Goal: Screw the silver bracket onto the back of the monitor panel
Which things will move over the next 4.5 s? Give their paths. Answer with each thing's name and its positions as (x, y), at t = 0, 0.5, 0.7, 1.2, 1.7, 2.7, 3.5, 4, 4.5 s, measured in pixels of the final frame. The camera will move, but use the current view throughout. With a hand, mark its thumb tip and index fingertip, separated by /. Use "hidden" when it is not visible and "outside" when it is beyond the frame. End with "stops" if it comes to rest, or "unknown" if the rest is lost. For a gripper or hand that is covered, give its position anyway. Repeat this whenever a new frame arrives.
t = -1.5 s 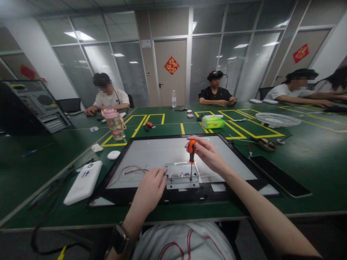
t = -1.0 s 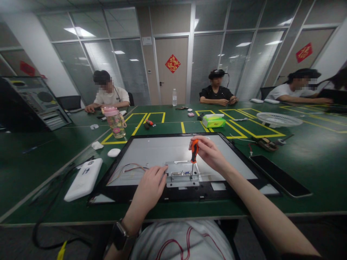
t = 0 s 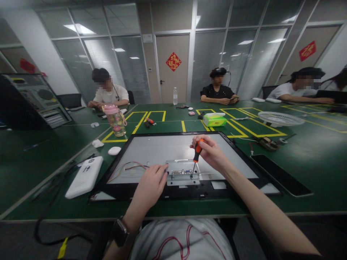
right hand: (199, 142)/(197, 142) (199, 141)/(191, 137) (201, 141)/(196, 143) (200, 142)/(196, 142) (196, 146)/(194, 141) (198, 140)/(192, 136) (199, 144)/(195, 141) stops

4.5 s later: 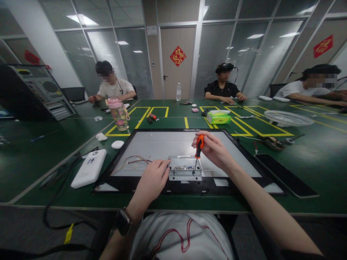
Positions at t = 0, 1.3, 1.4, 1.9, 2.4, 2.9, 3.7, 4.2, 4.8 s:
orange and black screwdriver: (198, 154) (200, 153) (200, 155) (198, 154) (198, 154) (199, 153) (201, 155) (201, 149) (189, 152)
right hand: (204, 138)/(197, 136) (203, 140)/(202, 137) (205, 141)/(202, 140) (204, 138)/(200, 137) (204, 138)/(197, 135) (199, 142)/(199, 138) (200, 142)/(197, 136) (206, 137)/(207, 131) (194, 143)/(193, 138)

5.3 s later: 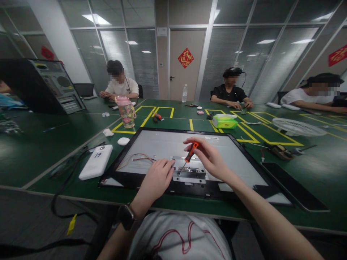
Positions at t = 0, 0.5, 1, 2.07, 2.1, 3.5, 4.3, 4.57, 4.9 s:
right hand: (195, 150)/(188, 142) (189, 145)/(180, 136) (192, 144)/(187, 135) (193, 145)/(187, 136) (194, 145)/(186, 135) (194, 148)/(186, 137) (194, 146)/(188, 132) (193, 146)/(189, 137) (191, 147)/(188, 140)

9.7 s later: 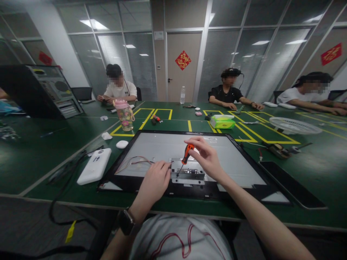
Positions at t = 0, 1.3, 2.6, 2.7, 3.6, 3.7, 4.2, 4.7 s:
right hand: (190, 151)/(185, 144) (191, 148)/(186, 142) (190, 152)/(191, 152) (192, 150)/(191, 149) (192, 153)/(188, 151) (194, 150)/(185, 146) stops

